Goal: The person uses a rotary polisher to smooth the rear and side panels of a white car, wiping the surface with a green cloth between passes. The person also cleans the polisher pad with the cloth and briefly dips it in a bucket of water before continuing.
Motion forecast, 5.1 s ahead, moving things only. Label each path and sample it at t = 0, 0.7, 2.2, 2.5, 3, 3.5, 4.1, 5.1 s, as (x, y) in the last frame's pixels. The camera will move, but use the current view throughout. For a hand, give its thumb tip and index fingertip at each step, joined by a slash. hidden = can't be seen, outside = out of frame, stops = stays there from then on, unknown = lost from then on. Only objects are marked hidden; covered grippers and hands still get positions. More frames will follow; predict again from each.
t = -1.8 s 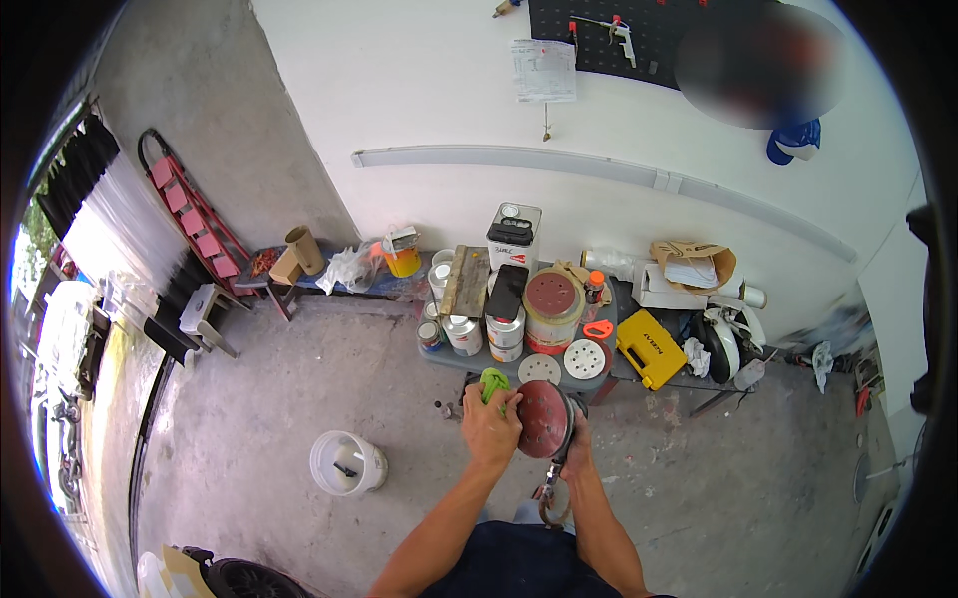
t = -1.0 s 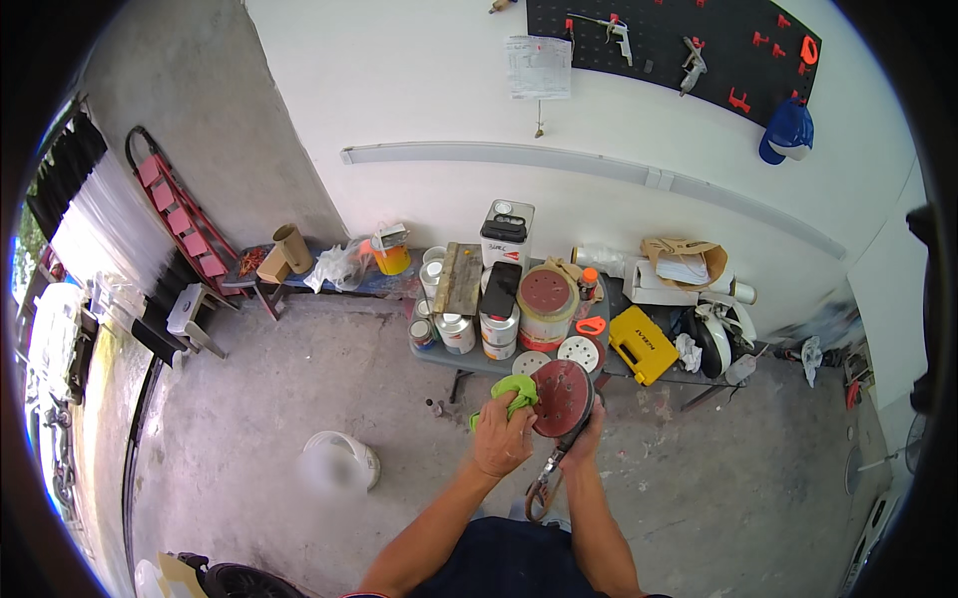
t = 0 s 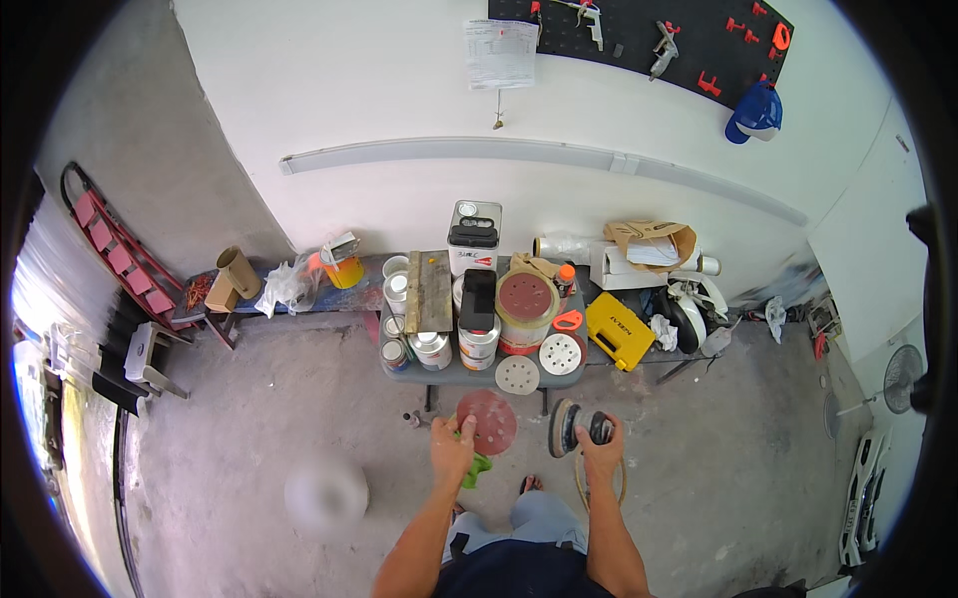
pneumatic orbital sander: (579, 429) (670, 409) (593, 367) (614, 369) (622, 405) (598, 442) (588, 437) (540, 461)
green cloth: (476, 469) (501, 398) (555, 386) (552, 373) (573, 459) (600, 479) (616, 500) (561, 527)
worn red sanding disc: (486, 422) (514, 377) stops
fresh red sanding disc with white back: (560, 353) (560, 353) (559, 351) (554, 328) (609, 398) (607, 425) (596, 439) (541, 469)
left hand: (474, 418)/(469, 429) (528, 396)/(520, 386) (547, 364)/(546, 358) (533, 344)/(528, 346) (565, 402)/(571, 403) (578, 434)/(576, 430) (599, 460)/(583, 450) (538, 492)/(522, 482)
right hand: (580, 431)/(606, 417) (672, 408)/(685, 401) (617, 359)/(596, 367) (643, 366)/(615, 366) (629, 395)/(604, 392) (606, 396)/(577, 397) (584, 400)/(552, 406) (534, 421)/(505, 433)

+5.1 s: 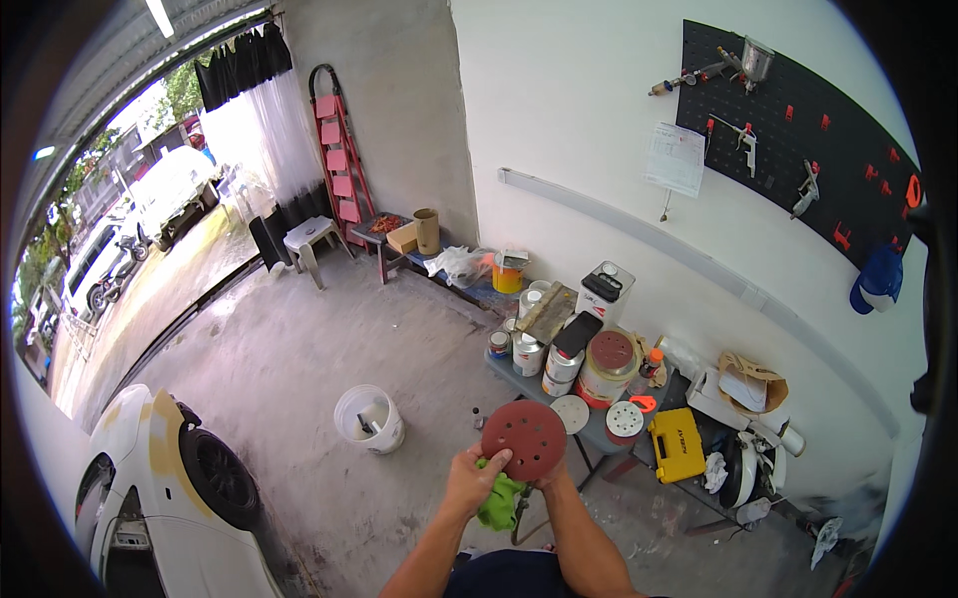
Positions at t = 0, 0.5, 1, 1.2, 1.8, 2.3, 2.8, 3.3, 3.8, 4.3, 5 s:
pneumatic orbital sander: (533, 460) (498, 456) (392, 399) (352, 381) (382, 402) (354, 415) (298, 520) (309, 575) outside (308, 558) (281, 509)
green cloth: (500, 499) (455, 499) (382, 445) (354, 415) (362, 448) (367, 466) (383, 537) outside outside outside (319, 546)
fresh red sanding disc with white back: (524, 440) (482, 440) (383, 392) (342, 384) (378, 407) (351, 423) (301, 533) (311, 587) outside (306, 567) (278, 514)
white plastic bucket: (368, 419) (368, 419) (368, 419) (368, 419) (377, 423) (360, 436) (340, 532) outside outside (339, 585) (293, 564)
left hand: (508, 453)/(505, 444) (460, 449)/(441, 440) (356, 401)/(365, 410) (324, 396)/(330, 401) (358, 439)/(357, 449) (353, 461)/(358, 470) (367, 546)/(381, 551) outside outside outside (324, 548)/(319, 552)
right hand: (552, 427)/(526, 420) (508, 425)/(481, 417) (391, 388)/(387, 384) (355, 377)/(360, 374) (379, 395)/(390, 396) (351, 413)/(360, 403) (302, 516)/(291, 499) outside outside (317, 565)/(301, 542) (277, 509)/(282, 489)

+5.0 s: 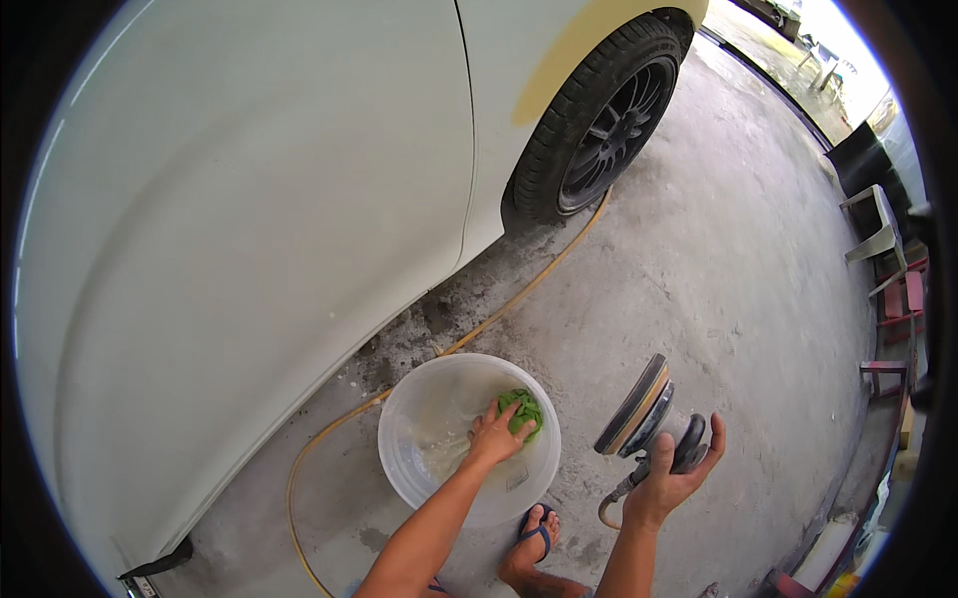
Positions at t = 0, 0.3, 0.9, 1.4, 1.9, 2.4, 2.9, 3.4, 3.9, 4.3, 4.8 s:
pneumatic orbital sander: (653, 422) (626, 429) (571, 346) (481, 204) hidden hidden hidden hidden outside hidden outside
green cloth: (521, 410) (511, 406) (402, 218) hidden hidden (53, 351) hidden hidden hidden hidden hidden
fresh red sanding disc with white back: (629, 404) (597, 415) (545, 328) hidden hidden hidden hidden hidden hidden hidden hidden
left hand: (518, 426)/(504, 407) (516, 413)/(502, 400) (439, 234)/(414, 201) unknown
right hand: (662, 434)/(715, 418) (622, 448)/(685, 416) (551, 367)/(630, 349) (458, 250)/(614, 174) unknown

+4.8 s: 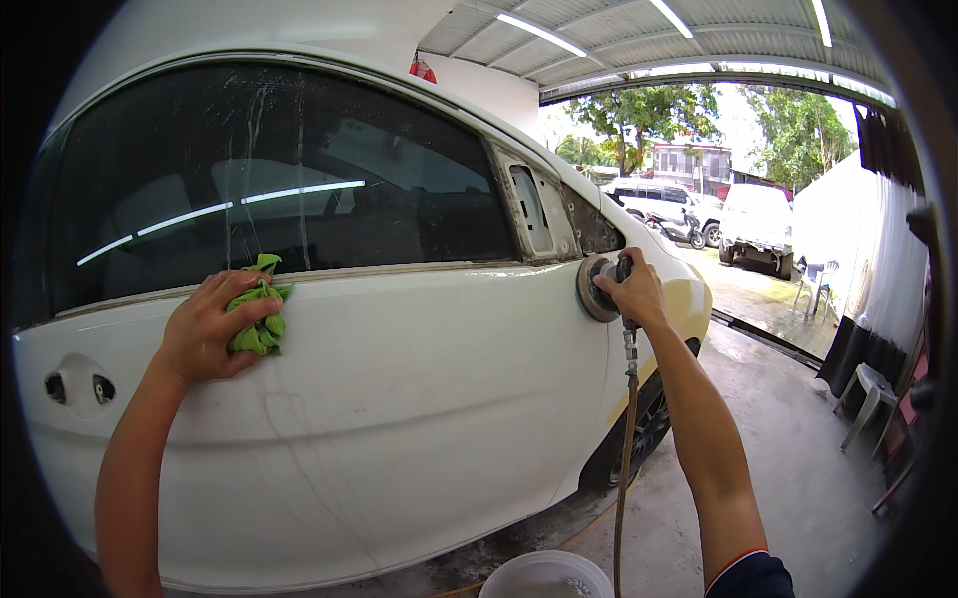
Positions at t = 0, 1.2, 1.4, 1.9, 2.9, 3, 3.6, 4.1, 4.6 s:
pneumatic orbital sander: (605, 286) (422, 323) (533, 299) (499, 306) (583, 322) (602, 322) (346, 322) (451, 310) (505, 309)
green cloth: (259, 311) (255, 310) (252, 307) (262, 306) (530, 280) (531, 280) (149, 349) stops
left hand: (253, 351)/(274, 308) (248, 348)/(270, 299) (245, 350)/(266, 301) (259, 346)/(276, 296) (501, 286)/(526, 275) (506, 287)/(532, 275) (155, 381)/(157, 347) (149, 383)/(147, 348) (147, 389)/(147, 349)
right hand: (598, 277)/(625, 252) (400, 347)/(426, 295) (522, 309)/(553, 275) (486, 309)/(519, 274) (575, 320)/(607, 301) (594, 317)/(624, 303) (335, 333)/(362, 286) (442, 317)/(477, 277) (491, 310)/(528, 280)

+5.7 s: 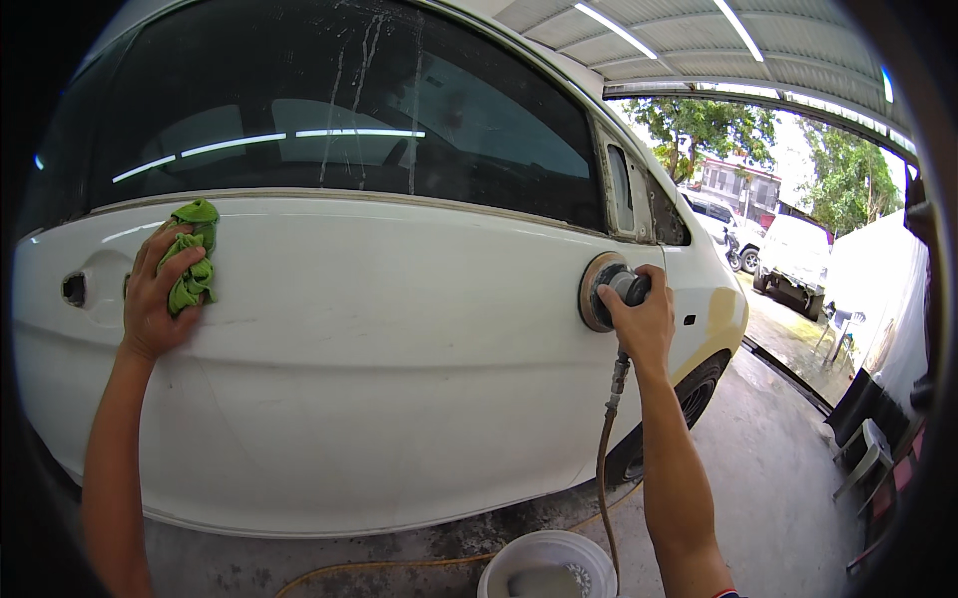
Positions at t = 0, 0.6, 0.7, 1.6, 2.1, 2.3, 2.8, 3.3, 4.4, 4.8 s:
pneumatic orbital sander: (614, 290) (511, 317) (565, 313) (416, 304) (595, 302) (634, 295) (553, 311) (532, 323) (557, 331) (434, 337)
green cloth: (190, 259) (185, 257) (184, 255) (337, 237) (336, 246) (412, 258) (445, 242) (403, 245) (338, 246) (350, 250)
left hand: (183, 296)/(192, 251) (168, 297)/(183, 249) (168, 295)/(184, 249) (323, 289)/(352, 243) (334, 297)/(356, 257) (411, 308)/(433, 273) (424, 289)/(464, 255) (373, 290)/(426, 242) (321, 285)/(359, 255) (321, 309)/(380, 230)
right hand: (605, 290)/(639, 272) (495, 344)/(522, 306) (554, 330)/(586, 299) (397, 341)/(415, 297) (583, 313)/(617, 290) (625, 296)/(657, 283) (540, 320)/(574, 296) (517, 343)/(547, 315) (544, 340)/(577, 318) (410, 365)/(426, 333)

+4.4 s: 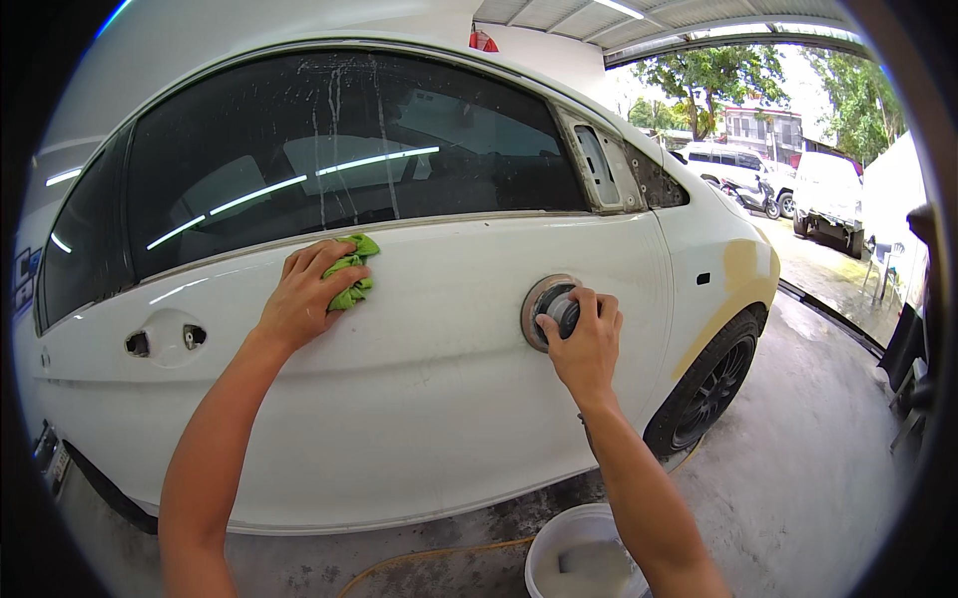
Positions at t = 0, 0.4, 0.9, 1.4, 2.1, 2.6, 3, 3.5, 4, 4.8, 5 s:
pneumatic orbital sander: (555, 311) (439, 332) (638, 307) (531, 319) (583, 314) (654, 317) (497, 328) (503, 316) (663, 308) (468, 317) (465, 325)
green cloth: (350, 272) (361, 273) (375, 270) (406, 264) (360, 276) stops
left hand: (344, 306)/(368, 276) (347, 325)/(381, 253) (342, 342)/(402, 239) (373, 331)/(431, 230) (328, 339)/(386, 241) stops
right hand: (545, 321)/(571, 296) (424, 359)/(430, 331) (628, 310)/(654, 297) (514, 344)/(535, 317) (566, 330)/(590, 308) (641, 322)/(672, 308) (481, 358)/(497, 323) (487, 349)/(503, 316) (651, 314)/(681, 302) (451, 349)/(462, 317) (449, 359)/(456, 329)

